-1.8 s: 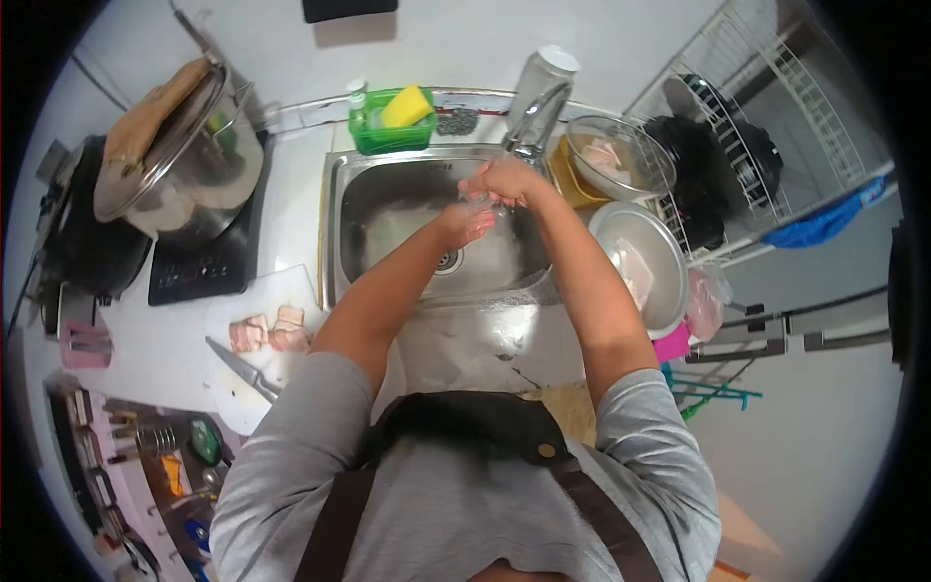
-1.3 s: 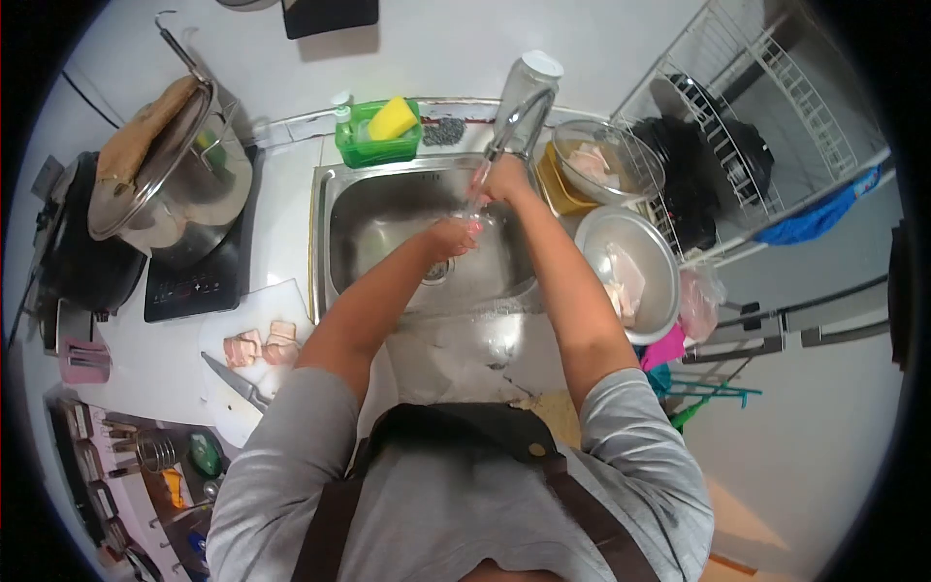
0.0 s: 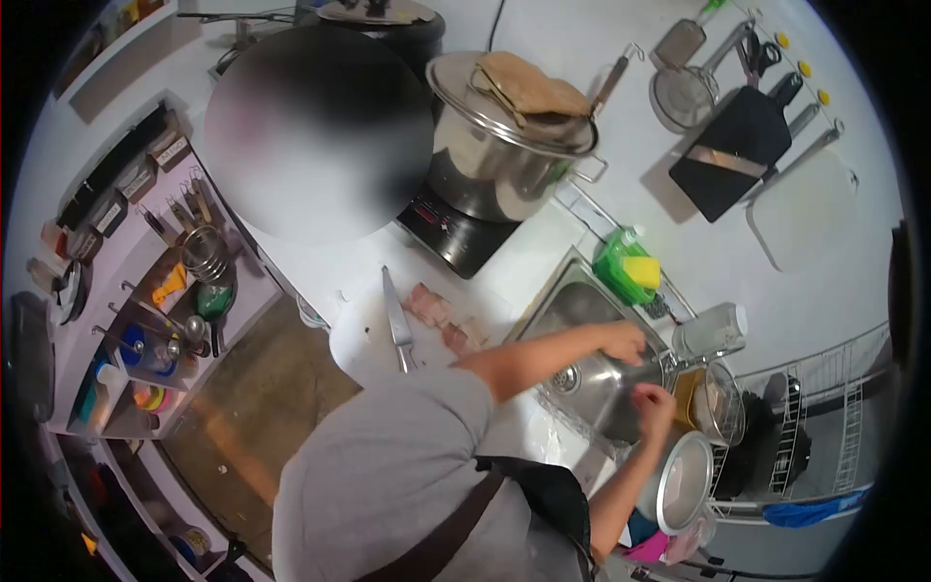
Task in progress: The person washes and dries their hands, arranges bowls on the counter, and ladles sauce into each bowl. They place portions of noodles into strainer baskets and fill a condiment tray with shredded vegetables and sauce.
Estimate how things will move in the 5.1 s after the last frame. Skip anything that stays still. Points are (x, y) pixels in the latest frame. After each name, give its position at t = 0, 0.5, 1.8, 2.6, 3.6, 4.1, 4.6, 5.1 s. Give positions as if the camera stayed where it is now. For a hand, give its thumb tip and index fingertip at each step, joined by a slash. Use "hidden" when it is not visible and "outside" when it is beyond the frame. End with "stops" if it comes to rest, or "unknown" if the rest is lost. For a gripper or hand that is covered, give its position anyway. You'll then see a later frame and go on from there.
blue hand towel: (812, 512) (812, 512) (805, 510) (803, 531) (800, 552) (810, 519) hidden hidden
left hand: (629, 365)/(627, 349) (597, 383)/(599, 368) (805, 533)/(812, 514) unknown
right hand: (639, 393)/(638, 388) (618, 418)/(622, 413) (826, 521)/(829, 516) (787, 553)/(784, 550) unknown

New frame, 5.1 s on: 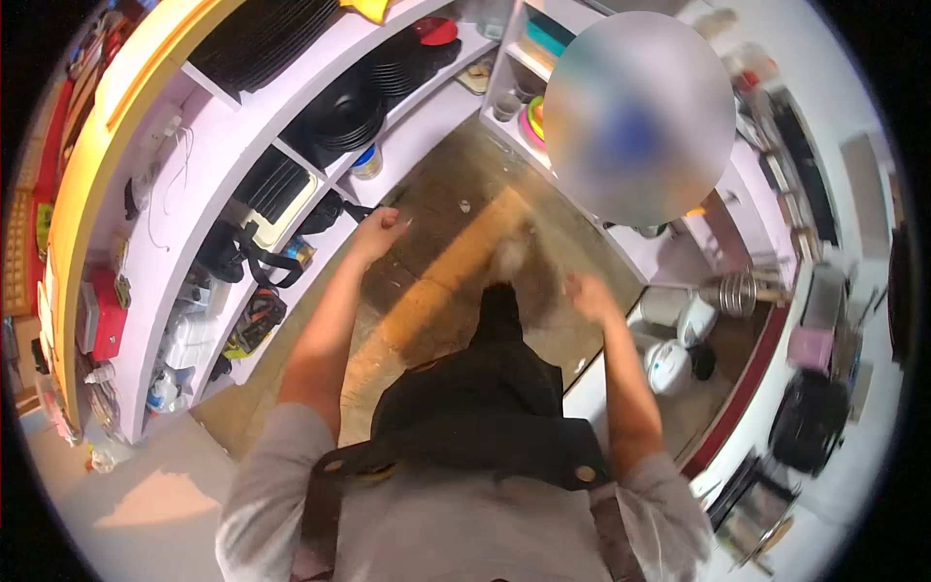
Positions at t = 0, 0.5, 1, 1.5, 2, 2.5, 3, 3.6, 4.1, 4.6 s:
black bowl: hidden hidden hidden (611, 121) (792, 326) (786, 375) stops
black bowl: hidden hidden hidden (603, 134) (766, 388) (759, 426) stops
black bowl: hidden (404, 76) (399, 80) (598, 147) (761, 398) (751, 435) (752, 455) (659, 522) (667, 530) (704, 483)
white cutting board: (670, 521) (670, 521) (670, 521) (670, 521) (670, 521) (670, 521) (670, 521) (677, 521) (669, 554) (679, 542)
left hand: (407, 229)/(401, 216) (377, 72)/(384, 72) (392, 66)/(382, 70) (587, 90)/(588, 97) (795, 303)/(790, 294) (794, 355)/(788, 354) (823, 365)/(835, 357) (698, 490)/(716, 489) (686, 501)/(700, 504) (772, 351)/(771, 350)
right hand: (562, 290)/(564, 280) (401, 28)/(404, 24) (401, 35)/(400, 31) (633, 148)/(640, 150) (760, 412)/(761, 419) (753, 449)/(751, 456) (756, 478)/(754, 477) (674, 549)/(668, 544) (679, 549)/(675, 547) (712, 506)/(704, 505)

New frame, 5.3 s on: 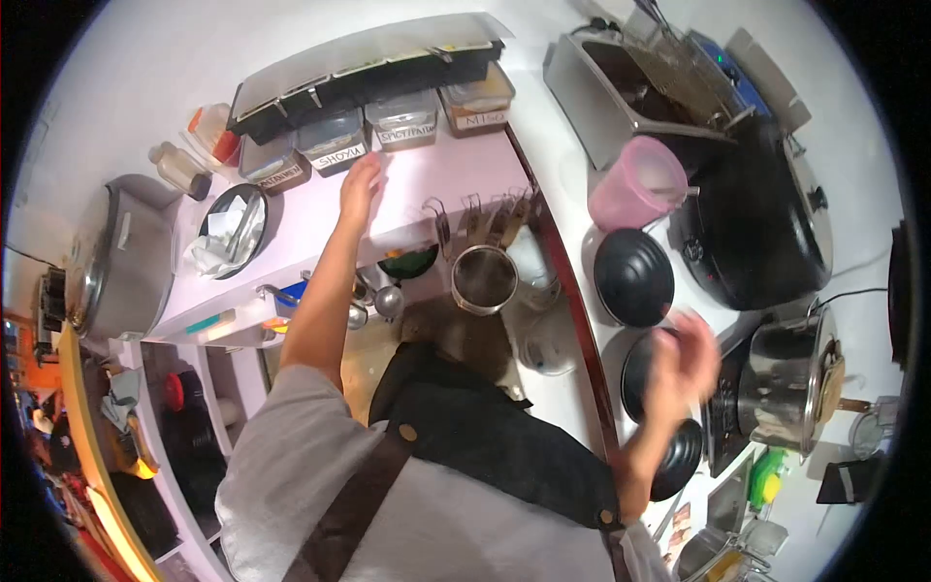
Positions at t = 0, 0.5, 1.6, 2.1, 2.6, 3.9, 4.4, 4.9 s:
clear plastic sauce container: (403, 122) (392, 117) (159, 349) hidden hidden (315, 191) (303, 181) (294, 168)
translucent container lid: (402, 108) (390, 108) (157, 346) hidden hidden (362, 162) (363, 166) (421, 86)
red and black soup spoon: hidden hidden hidden hidden hidden hidden (428, 179) (459, 146)
grey-green cloth: (122, 402) (122, 402) (122, 402) (118, 413) (125, 438) (125, 438) (125, 438) hidden
left hand: (373, 164)/(375, 158) (382, 124)/(381, 123) (271, 441)/(269, 436) (248, 502)/(253, 503) (261, 494)/(265, 492) (334, 175)/(341, 175) (334, 160)/(345, 161) (359, 202)/(342, 219)
right hand: (665, 335)/(681, 320) (433, 110)/(443, 116) (164, 402)/(153, 397) (110, 419)/(105, 403) (105, 379)/(104, 373) (425, 168)/(431, 181) (398, 168)/(411, 186) (483, 100)/(491, 102)

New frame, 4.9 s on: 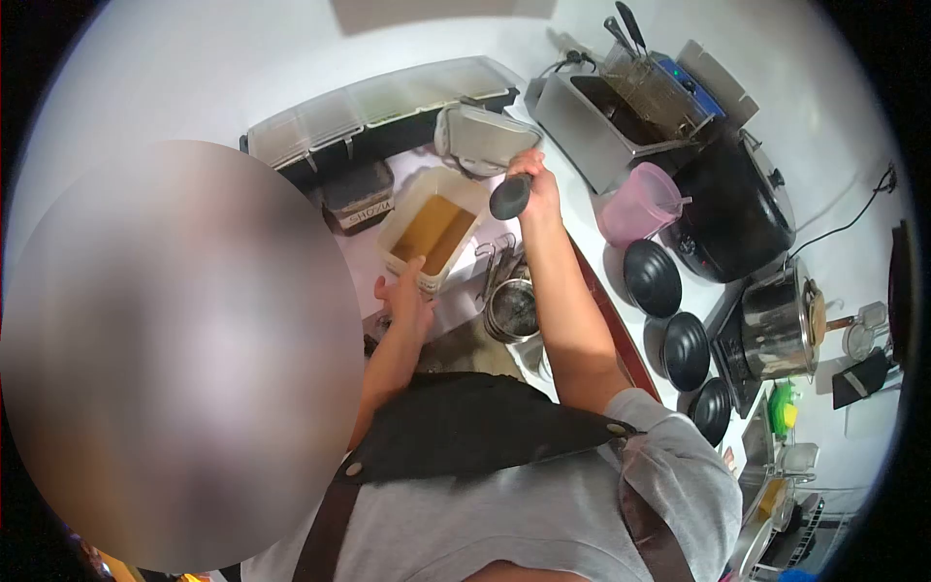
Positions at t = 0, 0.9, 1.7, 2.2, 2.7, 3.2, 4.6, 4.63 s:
clear plastic sauce container: (432, 230) (444, 253) (711, 291) (728, 315) (759, 307) (749, 300) (735, 324) (737, 328)
translucent container lid: (487, 140) (410, 89) (429, 95) stops
red and black soup spoon: (512, 194) (511, 107) (629, 295) (621, 309) (645, 299) (642, 299) (684, 302) (681, 303)
left hand: (416, 257)/(384, 277) (360, 312)/(363, 298) (539, 318)/(520, 268) (566, 317)/(541, 273) (590, 298)/(568, 261) (588, 293)/(559, 254) (569, 307)/(562, 286) (571, 309)/(564, 287)
right hand: (529, 149)/(538, 151) (433, 92)/(437, 78) (644, 299)/(654, 296) (652, 311)/(648, 314) (677, 298)/(675, 303) (674, 303)/(670, 307) (693, 315)/(697, 313) (688, 314)/(692, 311)

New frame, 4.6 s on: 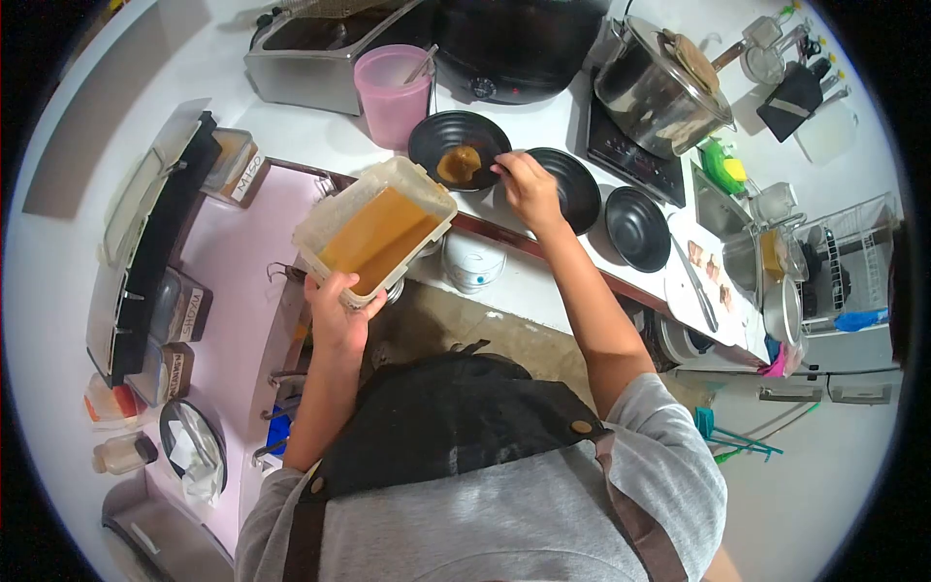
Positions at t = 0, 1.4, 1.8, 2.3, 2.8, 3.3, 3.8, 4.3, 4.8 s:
clear plastic sauce container: (374, 233) (476, 238) (480, 257) (474, 268) (495, 267) (591, 287) (631, 282) (574, 297) (323, 341)
red and black soup spoon: (487, 157) (558, 198) (585, 204) (597, 208) (542, 264) (621, 266) (670, 241) (678, 229) (675, 245)
left hand: (347, 275)/(337, 254) (438, 272)/(422, 250) (444, 297)/(430, 274) (445, 309)/(420, 279) (476, 311)/(415, 270) (563, 332)/(528, 298) (605, 324)/(583, 299) (548, 361)/(526, 328) (327, 418)/(311, 396)
right hand: (506, 162)/(508, 156) (604, 186)/(604, 190) (608, 203)/(607, 205) (633, 217)/(628, 222) (569, 264)/(568, 268) (658, 249)/(658, 254) (704, 228)/(702, 231) (695, 239)/(697, 238) (682, 276)/(686, 269)

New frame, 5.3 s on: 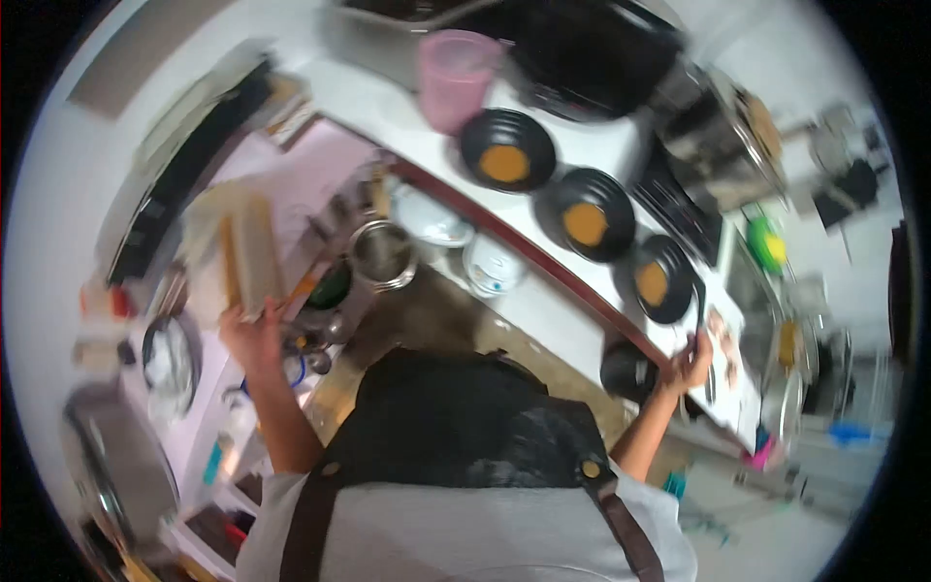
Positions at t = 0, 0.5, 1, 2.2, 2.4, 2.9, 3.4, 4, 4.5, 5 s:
clear plastic sauce container: (233, 255) (260, 211) (257, 189) (245, 191) (245, 191) (245, 191) (255, 211) (258, 192) (254, 197) (234, 185)
translucent container lid: (175, 131) (175, 131) (175, 131) (175, 131) (175, 131) (140, 136) (223, 204) (251, 186) (252, 191) (231, 179)
red and black soup spoon: (700, 308) (717, 294) (712, 309) hidden hidden hidden hidden hidden hidden hidden
left hand: (234, 306)/(233, 288) (265, 242)/(265, 236) (259, 199)/(260, 204) (233, 259)/(230, 263) (215, 232)/(224, 241) (226, 228)/(234, 236) (242, 223)/(238, 216) (226, 214)/(216, 207) (236, 222)/(219, 216) (255, 205)/(212, 195)
right hand: (693, 336)/(701, 331) (710, 336)/(717, 329) (706, 343)/(713, 332) (807, 294)/(808, 294) (766, 159)/(768, 143) (163, 121)/(159, 119) (237, 161)/(239, 167) (272, 155)/(279, 136) (263, 175)/(276, 150) (238, 161)/(255, 144)

